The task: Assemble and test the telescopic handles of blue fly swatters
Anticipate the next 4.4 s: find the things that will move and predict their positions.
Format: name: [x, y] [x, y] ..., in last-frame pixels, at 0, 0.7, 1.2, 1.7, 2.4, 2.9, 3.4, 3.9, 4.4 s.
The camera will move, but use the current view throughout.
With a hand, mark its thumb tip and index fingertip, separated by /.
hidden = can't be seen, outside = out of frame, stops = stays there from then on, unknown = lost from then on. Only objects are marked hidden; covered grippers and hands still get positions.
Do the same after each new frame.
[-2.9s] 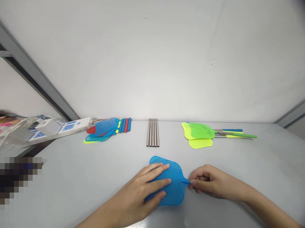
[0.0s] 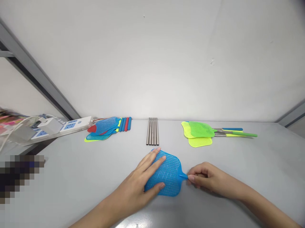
blue fly swatter with blue grip: [175, 175] [172, 171] [158, 154] [161, 157] [172, 148] [200, 129] [197, 128] [203, 151] [209, 160]
blue fly swatter head: [107, 125] [107, 125] [107, 125] [107, 125] [107, 125] [107, 125] [107, 124] [108, 126] [115, 123]
left hand: [160, 186]/[165, 158] [155, 164]/[163, 161] [142, 149]/[149, 146] [148, 157]/[150, 148] [149, 154]/[153, 150] [127, 141]/[130, 136] [110, 137]/[112, 134] [117, 141]/[115, 135] [126, 142]/[126, 129]
right hand: [187, 177]/[191, 190] [187, 179]/[186, 187] [201, 161]/[201, 170] [201, 160]/[203, 173] [218, 133]/[218, 134] [239, 130]/[241, 133] [241, 132]/[234, 135] [236, 133]/[233, 136] [223, 135]/[224, 139]

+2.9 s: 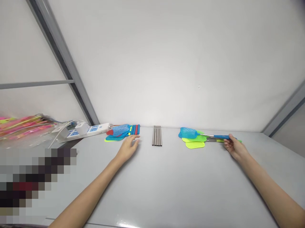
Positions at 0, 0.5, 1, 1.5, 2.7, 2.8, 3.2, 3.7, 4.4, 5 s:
blue fly swatter with blue grip: [194, 134] [193, 134] [198, 152] [201, 158] [199, 135] [200, 136] [201, 141] stops
blue fly swatter head: [121, 130] [121, 129] [122, 131] [130, 127] [164, 147] [165, 148] [165, 150] [165, 154] [162, 165] [162, 164]
left hand: [139, 140]/[140, 138] [125, 138]/[126, 136] [130, 141]/[127, 138] [139, 139]/[140, 130] [152, 157]/[157, 153] [152, 158]/[158, 153] [153, 159]/[159, 154] [153, 161]/[159, 159] [152, 163]/[157, 165] [151, 163]/[156, 164]
right hand: [228, 136]/[228, 138] [230, 138]/[224, 140] [226, 139]/[223, 141] [214, 139]/[215, 143] [222, 127]/[220, 128] unknown

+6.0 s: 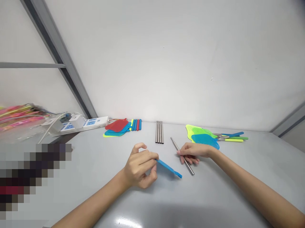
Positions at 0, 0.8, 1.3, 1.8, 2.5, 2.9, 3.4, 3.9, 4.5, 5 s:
blue fly swatter head: [166, 166] [165, 176] [165, 171] [158, 163] [157, 162] [159, 161] [159, 162] [159, 162] [160, 167] [158, 165]
metal telescopic rod: [183, 156] [197, 153] [192, 159] [190, 165] [192, 165] [194, 165] [193, 165] [193, 165] [195, 167] [193, 165]
left hand: [153, 166]/[156, 169] [158, 175]/[152, 181] [169, 188]/[176, 170] [162, 168]/[164, 152] [165, 182]/[165, 149] [164, 177]/[167, 150] [163, 175]/[166, 148] [163, 176]/[166, 148] [164, 181]/[169, 151] [162, 179]/[167, 151]
right hand: [177, 153]/[183, 165] [197, 168]/[191, 154] [208, 172]/[196, 169] [203, 167]/[200, 176] [201, 167]/[200, 178] [201, 166]/[196, 173] [200, 164]/[194, 169] [200, 164]/[193, 168] [199, 164]/[193, 169] [193, 163]/[187, 167]

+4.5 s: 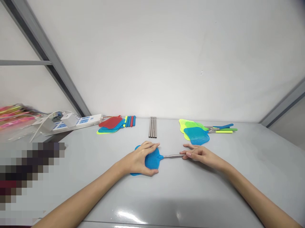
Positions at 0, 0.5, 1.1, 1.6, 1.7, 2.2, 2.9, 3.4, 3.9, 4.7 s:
blue fly swatter head: [150, 159] [148, 158] [150, 158] [138, 151] [137, 150] [135, 156] [135, 156] [135, 156] [132, 157] [131, 154]
metal telescopic rod: [179, 156] [177, 154] [185, 153] [179, 155] [178, 155] [178, 156] [178, 156] [178, 156] [159, 158] [174, 159]
blue handle grip: [134, 121] [134, 121] [134, 121] [134, 121] [134, 121] [134, 121] [136, 121] [185, 144] [188, 150] [190, 146]
left hand: [155, 173]/[161, 145] [154, 170]/[159, 145] [160, 169]/[165, 153] [161, 155]/[159, 157] [160, 154]/[158, 156] [138, 128]/[135, 125] [137, 122]/[134, 126] [179, 145]/[177, 144] [185, 161]/[185, 160] [163, 159]/[160, 157]
right hand: [188, 154]/[183, 160] [183, 154]/[177, 158] [194, 138]/[186, 142] [193, 138]/[185, 142] [195, 137]/[187, 141] [197, 138]/[190, 140] [194, 141]/[187, 143] [191, 145]/[184, 147] [190, 145]/[187, 146] [193, 147]/[191, 145]

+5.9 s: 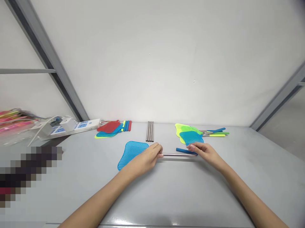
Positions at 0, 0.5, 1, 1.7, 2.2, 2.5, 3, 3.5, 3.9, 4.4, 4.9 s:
blue fly swatter head: [133, 154] [137, 154] [138, 150] [149, 146] [152, 151] [155, 152] [154, 150] [152, 149] [152, 149] [151, 147] [147, 145]
metal telescopic rod: [176, 155] [177, 159] [176, 156] [181, 155] [182, 161] [185, 162] [185, 161] [183, 160] [186, 160] [186, 159] [182, 155]
left hand: [160, 154]/[161, 158] [166, 158]/[167, 162] [158, 143]/[159, 139] [154, 144]/[155, 143] [158, 150]/[158, 146] [159, 151]/[158, 150] [159, 148]/[159, 148] [156, 143]/[156, 146] [157, 142]/[154, 145] [155, 141]/[154, 145] [149, 136]/[149, 140]
right hand: [191, 146]/[187, 149] [186, 160]/[186, 168] [186, 157]/[185, 165] [188, 157]/[191, 165] [187, 161]/[192, 173] [190, 162]/[194, 173] [191, 161]/[191, 172] [190, 163]/[186, 167] [190, 164]/[188, 167] [191, 164]/[188, 165] [191, 159]/[188, 163]

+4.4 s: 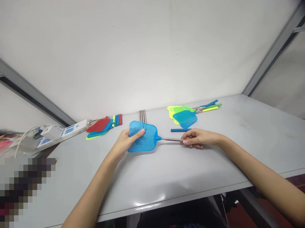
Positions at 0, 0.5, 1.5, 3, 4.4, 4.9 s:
blue fly swatter head: [143, 137] [138, 136] [143, 139] [133, 153] [123, 148] [121, 148]
metal telescopic rod: [178, 140] [174, 137] [177, 138] [178, 147] [162, 129] [159, 132]
blue handle grip: [181, 130] [181, 130] [181, 130] [181, 130] [185, 123] [188, 124]
left hand: [145, 130]/[146, 133] [137, 126]/[140, 130] [139, 127]/[139, 131] [166, 149]/[163, 155] [152, 137]/[152, 143] [149, 136]/[153, 138]
right hand: [185, 143]/[183, 145] [184, 139]/[183, 143] [185, 136]/[184, 144] [187, 127]/[187, 129] [188, 124]/[188, 125] [193, 119]/[192, 121]

